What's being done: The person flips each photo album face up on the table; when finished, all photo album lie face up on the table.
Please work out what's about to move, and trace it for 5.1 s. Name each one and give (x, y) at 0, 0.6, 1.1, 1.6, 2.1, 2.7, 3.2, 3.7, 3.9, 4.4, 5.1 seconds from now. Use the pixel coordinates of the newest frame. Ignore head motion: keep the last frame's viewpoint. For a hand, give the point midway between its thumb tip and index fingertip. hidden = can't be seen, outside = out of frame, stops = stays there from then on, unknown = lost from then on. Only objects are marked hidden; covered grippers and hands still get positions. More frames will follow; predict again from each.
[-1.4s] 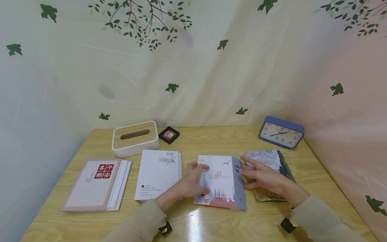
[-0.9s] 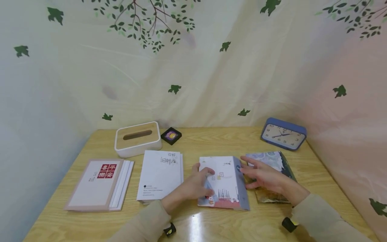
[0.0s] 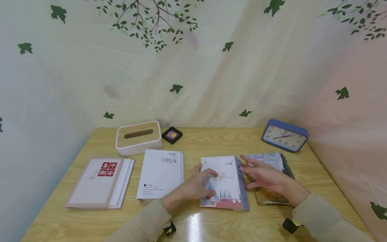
white photo album with teepee illustration and blue spine: (223, 183) (222, 183) (221, 181) (222, 179) (222, 179) (223, 179) (226, 177) (228, 176) (229, 175) (232, 171) (227, 172)
left hand: (217, 185) (214, 184) (212, 181) (211, 179) (211, 180) (212, 180) (214, 179) (217, 177) (220, 172) (222, 161) (224, 159)
right hand: (242, 161) (246, 161) (243, 158) (246, 157) (243, 158) (244, 157) (245, 154) (245, 152) (244, 151) (241, 153) (235, 159)

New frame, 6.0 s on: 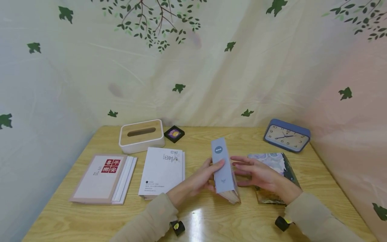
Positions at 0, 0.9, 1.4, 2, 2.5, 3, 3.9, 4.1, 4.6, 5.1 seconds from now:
white photo album with teepee illustration and blue spine: (225, 171) (220, 174) (222, 178) (219, 179) (219, 179) (219, 179) (214, 179) stops
left hand: (223, 160) (211, 161) (204, 169) (209, 175) (209, 174) (207, 173) (228, 166) (243, 169) (264, 175) (265, 179)
right hand: (234, 161) (234, 163) (234, 167) (233, 169) (233, 170) (232, 170) (259, 158) (269, 156) (296, 159) (301, 164)

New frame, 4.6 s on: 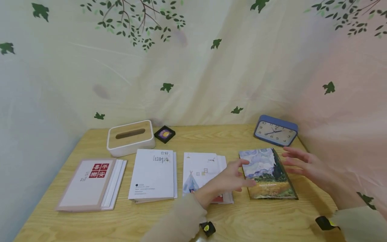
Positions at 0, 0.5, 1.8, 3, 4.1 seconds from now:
right hand: (285, 154) (290, 158) (282, 162) (285, 162) (280, 163)

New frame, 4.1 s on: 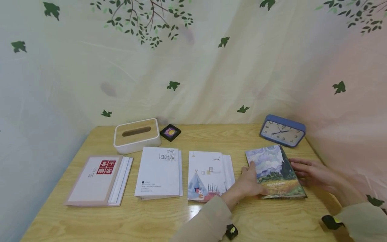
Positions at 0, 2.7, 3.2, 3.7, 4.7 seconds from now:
green photo album with landscape painting cover: (275, 172) (282, 168) stops
left hand: (262, 174) (270, 172) (273, 173) (273, 170) (273, 162)

